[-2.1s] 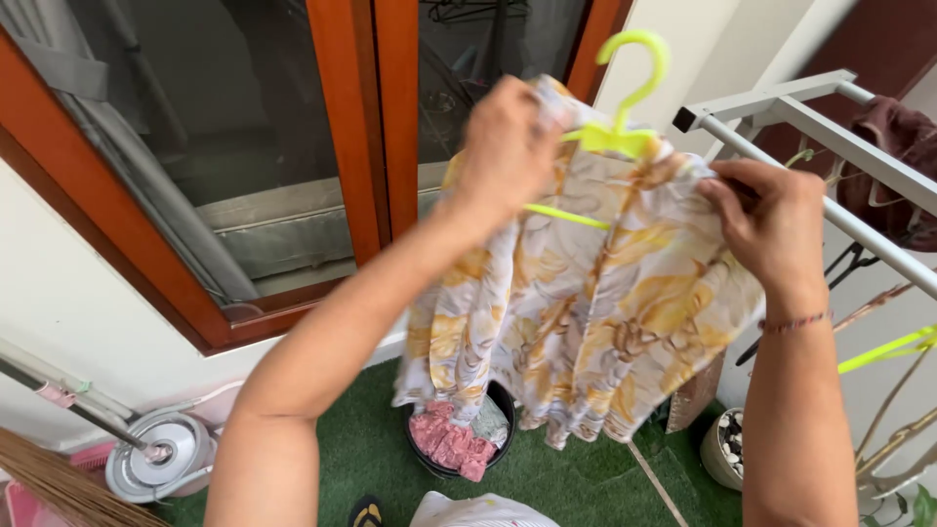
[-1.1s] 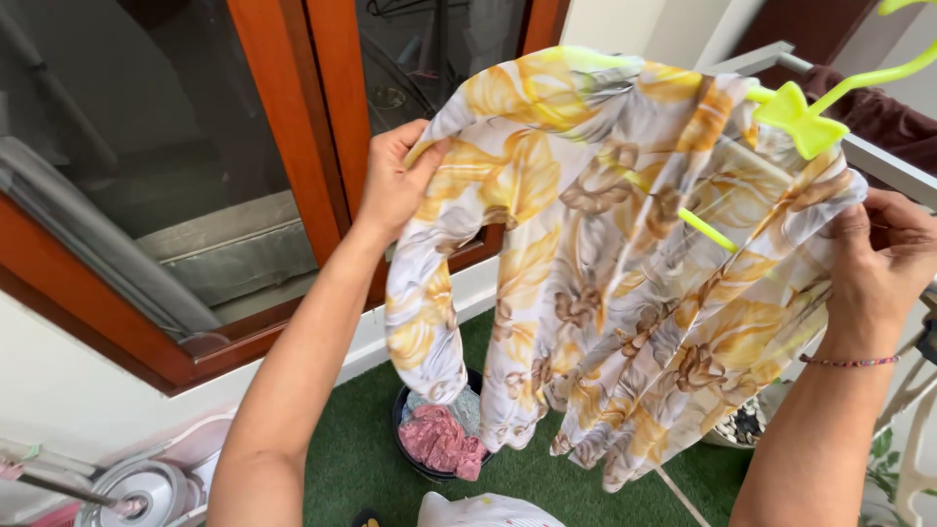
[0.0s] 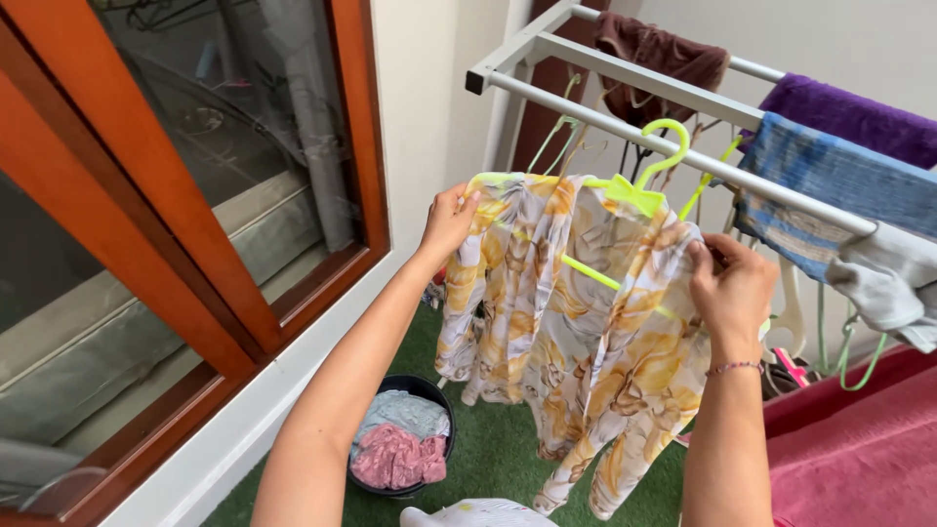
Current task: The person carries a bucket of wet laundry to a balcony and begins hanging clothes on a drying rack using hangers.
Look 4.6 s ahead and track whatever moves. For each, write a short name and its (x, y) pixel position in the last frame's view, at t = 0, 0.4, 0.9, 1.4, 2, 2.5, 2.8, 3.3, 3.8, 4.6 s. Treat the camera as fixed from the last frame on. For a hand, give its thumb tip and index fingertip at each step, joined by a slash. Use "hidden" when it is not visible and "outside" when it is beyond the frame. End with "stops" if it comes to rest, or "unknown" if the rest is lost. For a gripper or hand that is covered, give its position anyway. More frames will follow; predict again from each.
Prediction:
yellow and white floral blouse: (578, 322) (583, 309) (543, 309) (542, 277) (538, 276) (535, 280) (542, 279) (555, 280) stops
neon yellow hanger with bow: (634, 198) (630, 185) (597, 222) (605, 171) (586, 171) (583, 180) stops
left hand: (477, 192)/(481, 190) (476, 191)/(482, 196) (454, 221)/(455, 227) (452, 179)/(453, 183) (427, 203)/(432, 198) (395, 233)/(393, 230) (439, 221)/(433, 219) (517, 212)/(512, 204) (502, 183)/(499, 176) (516, 187)/(519, 174)
right hand: (696, 244)/(702, 238) (697, 226)/(705, 220) (648, 259)/(650, 255) (652, 211)/(651, 209) (639, 199)/(639, 193) (637, 200)/(635, 190) (632, 207)/(636, 189) (580, 203)/(623, 191) (633, 186)/(634, 187) (652, 175)/(644, 182)

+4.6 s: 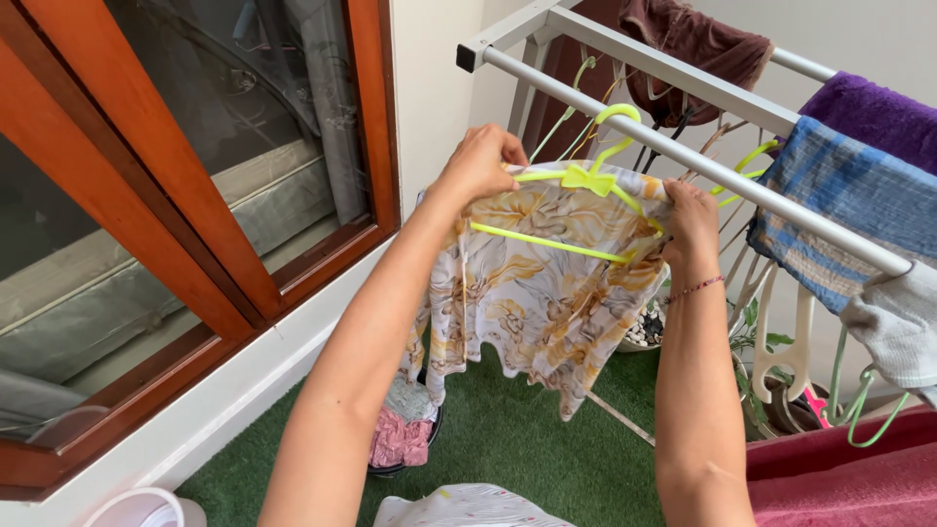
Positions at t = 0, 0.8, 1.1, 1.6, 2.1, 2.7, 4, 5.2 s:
left hand: (515, 180)/(520, 166) (513, 128)/(507, 136) (536, 151)/(517, 150) (512, 183)/(522, 164) (497, 222)/(500, 214) (497, 264)/(503, 244) (520, 375)/(511, 337) (517, 351)/(509, 343)
right hand: (669, 179)/(659, 186) (648, 193)/(639, 182) (646, 186)/(640, 188) (633, 213)/(642, 218) (620, 222)/(627, 227) (583, 272)/(620, 255) (547, 309)/(544, 313) (527, 338)/(528, 336)

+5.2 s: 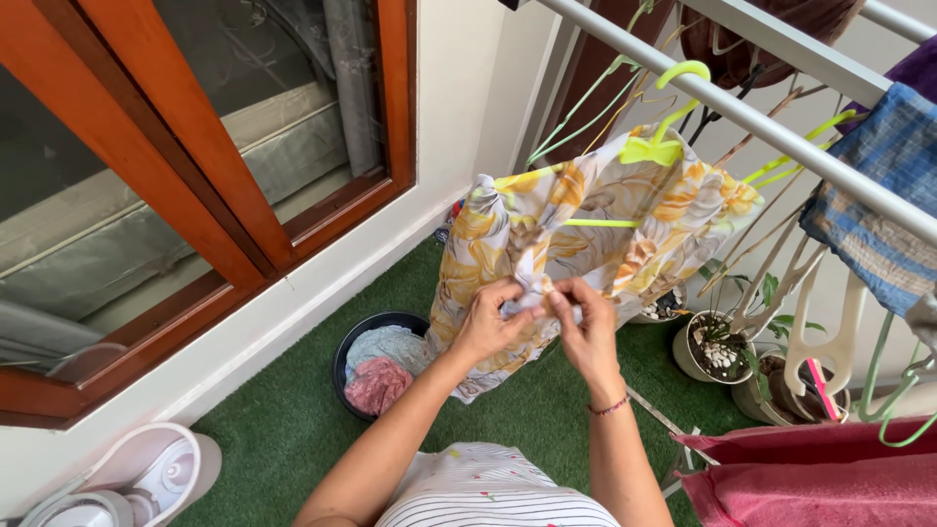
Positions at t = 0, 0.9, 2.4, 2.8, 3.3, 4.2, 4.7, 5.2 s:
left hand: (539, 308)/(530, 300) (521, 290)/(518, 298) (533, 305)/(528, 297) (526, 295)/(530, 291) (524, 301)/(526, 292) (529, 321)/(527, 303) (520, 311)/(525, 308) (516, 307)/(512, 308)
right hand: (551, 295)/(551, 294) (542, 313)/(550, 309) (543, 308)/(546, 301) (532, 313)/(549, 304) (542, 306)/(555, 307) (550, 301)/(557, 319) (542, 329)/(549, 298) (555, 333)/(564, 307)

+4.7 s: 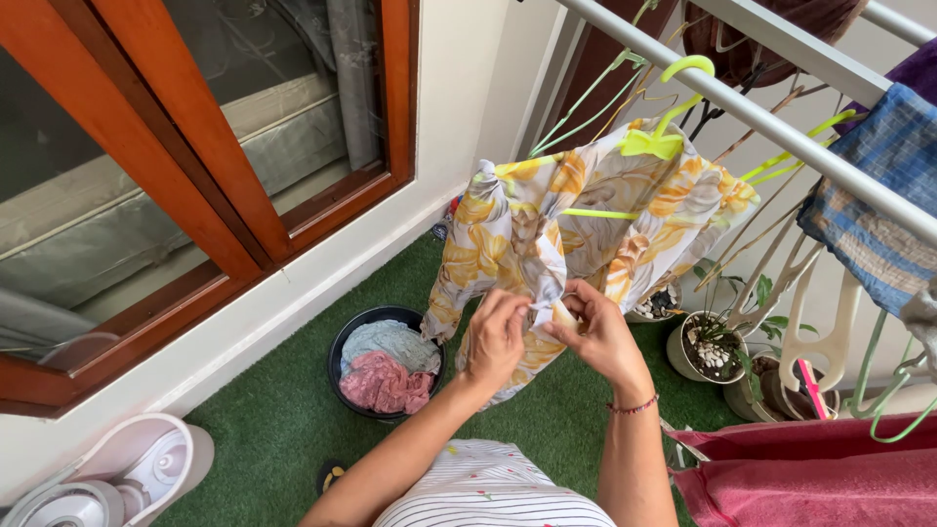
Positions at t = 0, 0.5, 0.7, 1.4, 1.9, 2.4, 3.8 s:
left hand: (521, 307)/(526, 304) (518, 303)/(514, 304) (521, 305)/(515, 306) (537, 315)/(530, 313) (539, 316)/(534, 314) (537, 326)/(541, 316) (553, 344)/(551, 331)
right hand: (543, 324)/(550, 293) (556, 329)/(566, 303) (556, 323)/(565, 304) (554, 320)/(553, 311) (551, 312)/(553, 305) (555, 311)/(555, 306) (569, 300)/(563, 296)

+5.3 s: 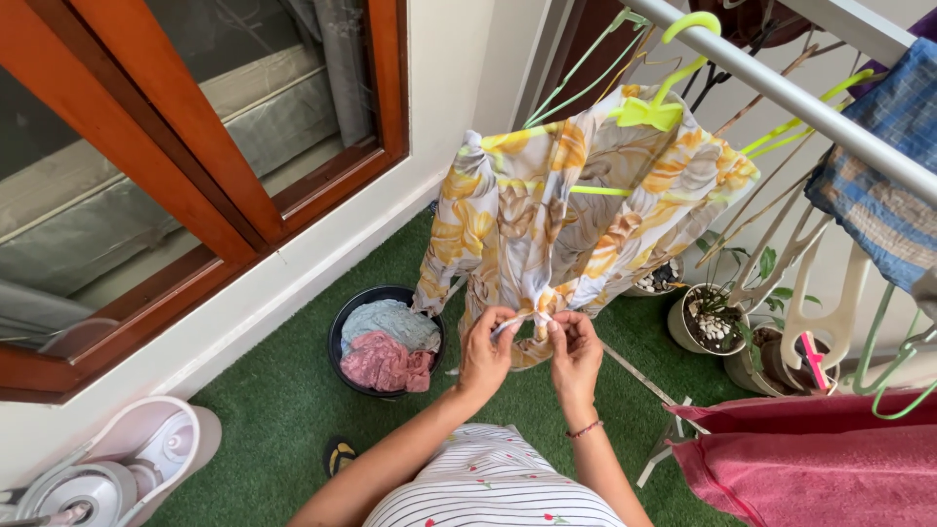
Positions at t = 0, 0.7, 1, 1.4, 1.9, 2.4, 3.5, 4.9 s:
left hand: (515, 323)/(510, 314) (519, 342)/(514, 338) (520, 342)/(515, 339) (522, 342)/(519, 337) (525, 345)/(525, 340) (524, 348)/(528, 341) (533, 348)/(525, 340) (546, 337)/(540, 331)
right hand: (552, 323)/(553, 320) (531, 338)/(540, 329) (532, 338)/(541, 330) (533, 338)/(540, 331) (537, 338)/(544, 332) (538, 339)/(544, 332) (539, 338)/(542, 325) (546, 335)/(550, 322)

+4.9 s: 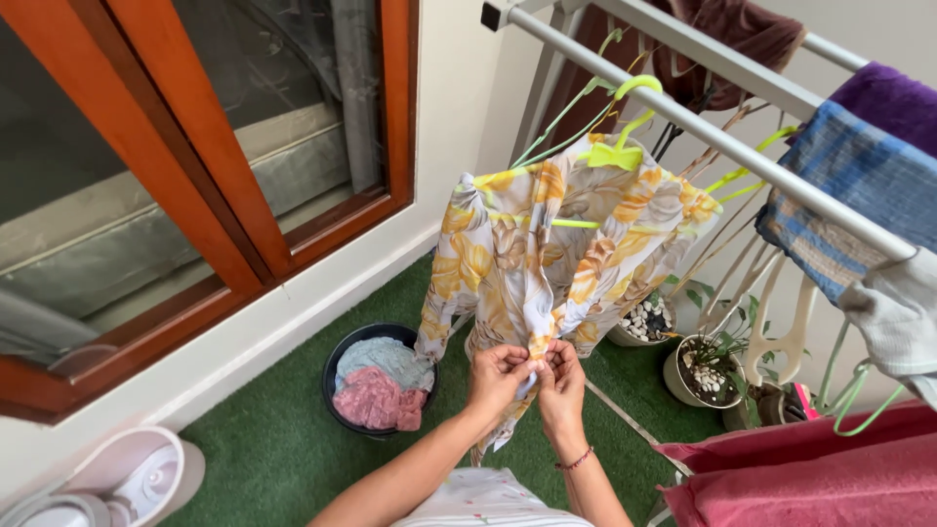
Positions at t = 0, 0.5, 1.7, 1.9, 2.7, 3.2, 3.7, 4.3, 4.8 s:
yellow and white floral blouse: (553, 252) (559, 252) (540, 255) (540, 253) (542, 254) (539, 257) stops
left hand: (536, 361)/(531, 356) (531, 366)/(523, 343) (496, 377)/(495, 367) (492, 378)/(493, 366) (483, 375)/(478, 373) (477, 375)/(472, 374) (481, 394)/(478, 387) (484, 399)/(480, 394) (488, 403)/(488, 397)
right hand: (537, 359)/(541, 347) (535, 355)/(543, 343) (505, 384)/(506, 380) (507, 381)/(508, 378) (490, 392)/(495, 385) (511, 392)/(515, 391) (504, 397)/(508, 386) (499, 401)/(504, 395) (501, 406)/(505, 401)

